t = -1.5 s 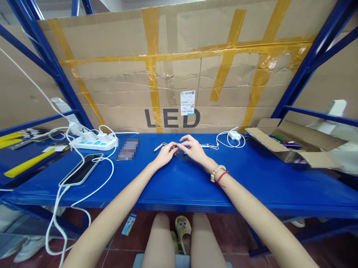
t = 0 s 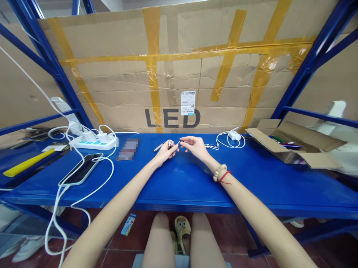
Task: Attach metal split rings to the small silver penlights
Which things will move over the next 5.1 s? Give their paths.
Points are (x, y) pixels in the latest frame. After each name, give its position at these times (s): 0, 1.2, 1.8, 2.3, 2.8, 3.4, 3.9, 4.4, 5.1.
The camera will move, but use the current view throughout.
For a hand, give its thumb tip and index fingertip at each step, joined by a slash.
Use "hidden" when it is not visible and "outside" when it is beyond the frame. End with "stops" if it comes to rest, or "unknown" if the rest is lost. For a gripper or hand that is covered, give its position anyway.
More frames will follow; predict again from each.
small black penlight with metal clasp: (173, 147) (175, 150) (178, 150) (177, 149) (180, 150) (182, 152) (185, 146) stops
right hand: (179, 144)/(179, 140) (177, 147)/(176, 145) (178, 144)/(177, 143) (176, 150)/(175, 148) (177, 152)/(176, 154) (177, 153)/(180, 157) (181, 145)/(183, 150) (181, 144)/(179, 145) (181, 147)/(181, 147)

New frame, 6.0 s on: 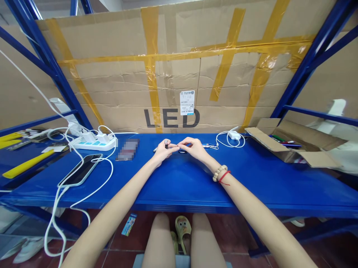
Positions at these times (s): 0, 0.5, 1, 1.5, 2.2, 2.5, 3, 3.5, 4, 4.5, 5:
small black penlight with metal clasp: (167, 146) (170, 146) (174, 147) (176, 150) (176, 149) (177, 149) (176, 147) (179, 149) (179, 153) (177, 151) (179, 150)
left hand: (181, 146)/(169, 144) (176, 139)/(176, 145) (180, 146)/(183, 146) (181, 150)/(184, 151) (181, 149)/(184, 146) (182, 150)/(185, 146) (181, 146)/(184, 146) (186, 149)/(187, 153) (184, 153)/(183, 158) (182, 151)/(186, 148) (184, 151)/(188, 146)
right hand: (178, 144)/(178, 146) (185, 135)/(184, 138) (180, 141)/(179, 142) (181, 149)/(182, 149) (181, 147)/(183, 150) (181, 148)/(185, 151) (180, 144)/(181, 143) (185, 149)/(185, 146) (183, 154)/(187, 152) (180, 149)/(187, 152) (183, 147)/(188, 152)

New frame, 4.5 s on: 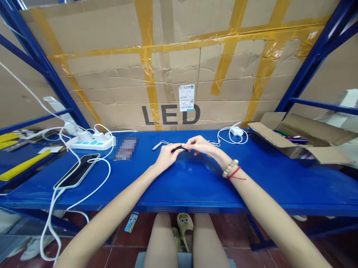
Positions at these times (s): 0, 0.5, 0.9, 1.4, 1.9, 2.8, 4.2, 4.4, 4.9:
left hand: (182, 149)/(186, 146) (184, 149)/(188, 143) (180, 144)/(184, 144) (183, 147)/(184, 153) (182, 149)/(181, 152) (183, 149)/(184, 149) (186, 151)/(188, 154) (185, 153)/(185, 158) (183, 151)/(182, 151)
right hand: (180, 147)/(187, 150) (183, 145)/(188, 150) (180, 142)/(181, 140) (182, 146)/(184, 146) (182, 148)/(184, 148) stops

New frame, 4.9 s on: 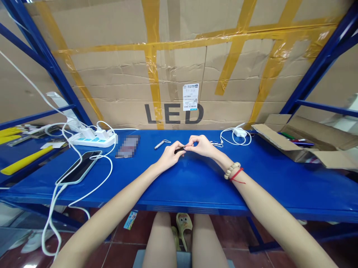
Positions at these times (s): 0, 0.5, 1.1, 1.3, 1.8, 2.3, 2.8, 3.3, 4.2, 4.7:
small black penlight with metal clasp: (186, 150) (186, 150) (186, 150) (186, 150) (184, 153) (183, 152) (186, 149) (186, 147) (186, 140) hidden
small black penlight with metal clasp: (180, 150) (179, 148) (180, 148) (177, 147) (171, 143) (173, 144) (174, 144) (174, 144) (179, 145) (178, 145)
left hand: (186, 150)/(185, 150) (184, 150)/(183, 150) (186, 148)/(184, 148) (185, 146)/(184, 144) (179, 142)/(173, 145) (180, 146)/(176, 146) (180, 144)/(176, 147) (180, 143)/(176, 147) (184, 144)/(181, 149) (183, 146)/(182, 145)
right hand: (184, 148)/(187, 149) (182, 146)/(187, 149) (184, 144)/(186, 148) (186, 141)/(186, 145) (186, 154)/(186, 154) (184, 151)/(184, 152) (182, 151)/(182, 152) (181, 148)/(183, 152) (184, 139)/(179, 138) (184, 138)/(181, 142)

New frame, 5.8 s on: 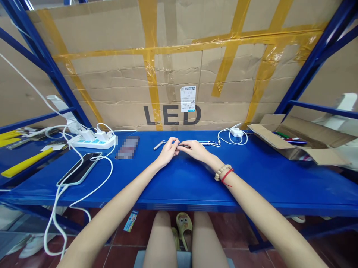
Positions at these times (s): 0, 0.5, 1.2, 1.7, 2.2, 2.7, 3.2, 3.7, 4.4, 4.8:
left hand: (181, 139)/(179, 143) (172, 136)/(174, 141) stops

